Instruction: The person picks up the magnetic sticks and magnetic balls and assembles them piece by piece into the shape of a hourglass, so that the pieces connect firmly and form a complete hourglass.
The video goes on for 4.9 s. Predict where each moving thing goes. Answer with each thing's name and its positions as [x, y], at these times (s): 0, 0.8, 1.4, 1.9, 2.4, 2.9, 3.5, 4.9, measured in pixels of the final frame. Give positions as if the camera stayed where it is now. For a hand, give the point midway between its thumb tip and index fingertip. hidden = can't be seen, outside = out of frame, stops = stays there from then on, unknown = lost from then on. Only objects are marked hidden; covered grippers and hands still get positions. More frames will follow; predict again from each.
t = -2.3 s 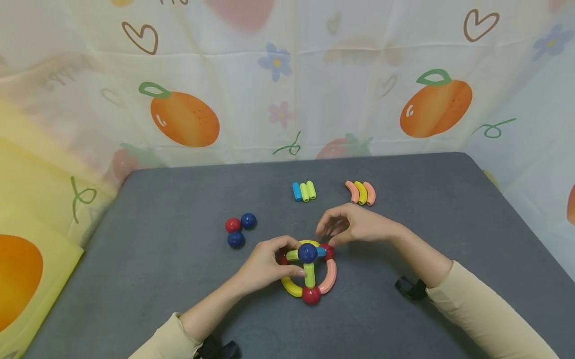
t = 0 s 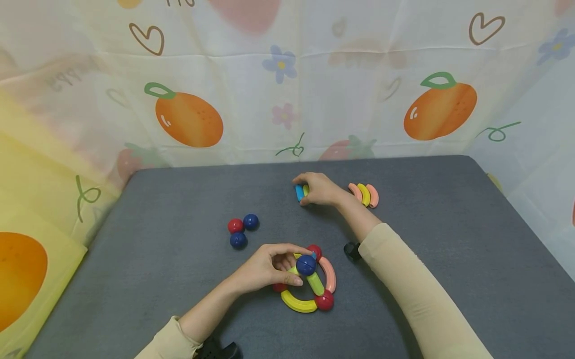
blue straight magnetic stick: [300, 193] [299, 178] [300, 212] [298, 239] [295, 244] [295, 244] [292, 250] [292, 258]
left hand: [302, 267] [302, 267] [302, 267] [298, 270] [298, 263] [301, 255] [302, 261] [303, 269]
right hand: [290, 192] [288, 178] [288, 212] [287, 234] [287, 238] [295, 222] [293, 215] [299, 183]

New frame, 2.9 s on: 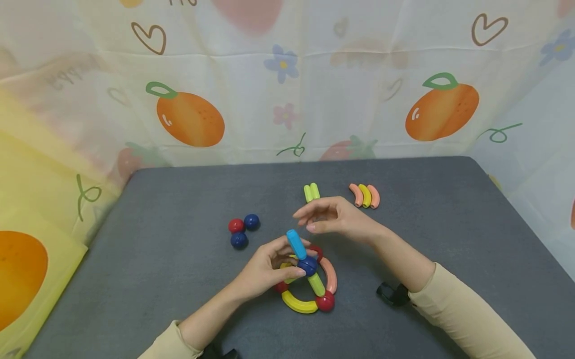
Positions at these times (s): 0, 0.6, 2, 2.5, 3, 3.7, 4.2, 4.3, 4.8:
blue straight magnetic stick: [296, 244] [293, 250] [293, 258] stops
lime green straight magnetic stick: [308, 193] [308, 193] [309, 196] [304, 194] [300, 198] [307, 211] [316, 244] [316, 249] [316, 252]
left hand: [302, 256] [303, 261] [304, 269] stops
right hand: [297, 223] [294, 216] [300, 183] [297, 193] [294, 195] [302, 211] [310, 245] [311, 249] [310, 258]

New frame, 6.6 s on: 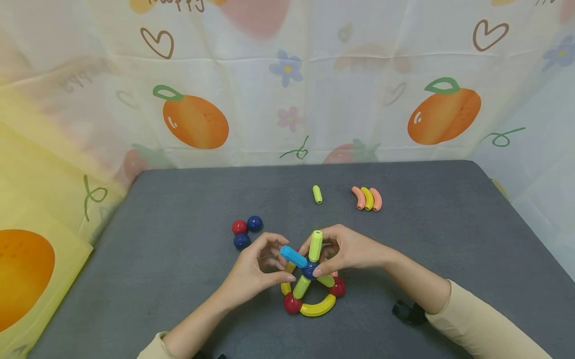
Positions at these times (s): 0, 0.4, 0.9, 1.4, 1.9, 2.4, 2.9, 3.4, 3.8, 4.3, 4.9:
dark blue magnetic ball: [242, 241] [242, 241] [242, 241] [242, 241] [242, 241] [243, 246] [253, 242] [276, 246] stops
left hand: [285, 258] [249, 233] [236, 234] [237, 240] [239, 241] [239, 246] [248, 243] [271, 245] [272, 244] [274, 244] [267, 246]

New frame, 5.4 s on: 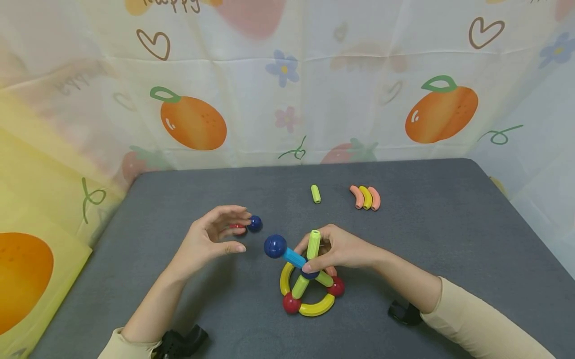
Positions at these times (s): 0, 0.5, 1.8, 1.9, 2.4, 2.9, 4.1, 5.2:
red magnetic ball: [238, 229] [238, 229] [238, 229] [238, 229] [238, 229] [237, 221] [311, 208] [319, 221]
left hand: [241, 229] [219, 206] [235, 225] [235, 225] [235, 226] [234, 219] [307, 206] [312, 215]

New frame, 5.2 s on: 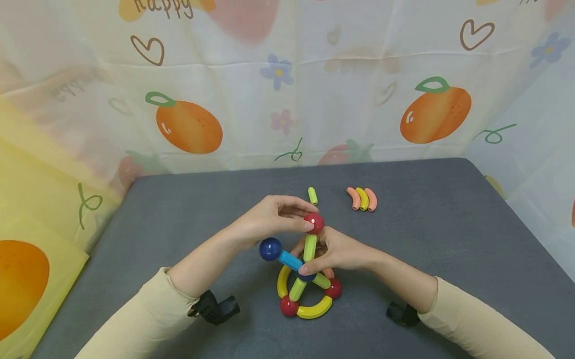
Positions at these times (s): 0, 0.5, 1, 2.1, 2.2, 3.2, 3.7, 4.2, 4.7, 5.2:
left hand: [308, 217] [276, 222] [291, 254] [303, 255] [303, 255] [297, 253] stops
right hand: [290, 262] [290, 264] [289, 263] [308, 257] [310, 256] [341, 206] [340, 192] [348, 182] [343, 187] [344, 198]

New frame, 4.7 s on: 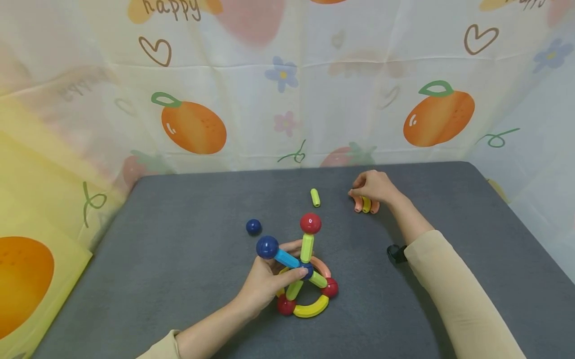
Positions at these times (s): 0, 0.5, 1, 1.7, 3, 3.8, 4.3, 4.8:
pink curved magnetic stick: [357, 200] [356, 201] [350, 186] [316, 187] [279, 220] [280, 220] stops
right hand: [346, 189] [346, 199] [337, 182] [302, 184] [265, 222] [280, 218] [291, 224] [292, 227]

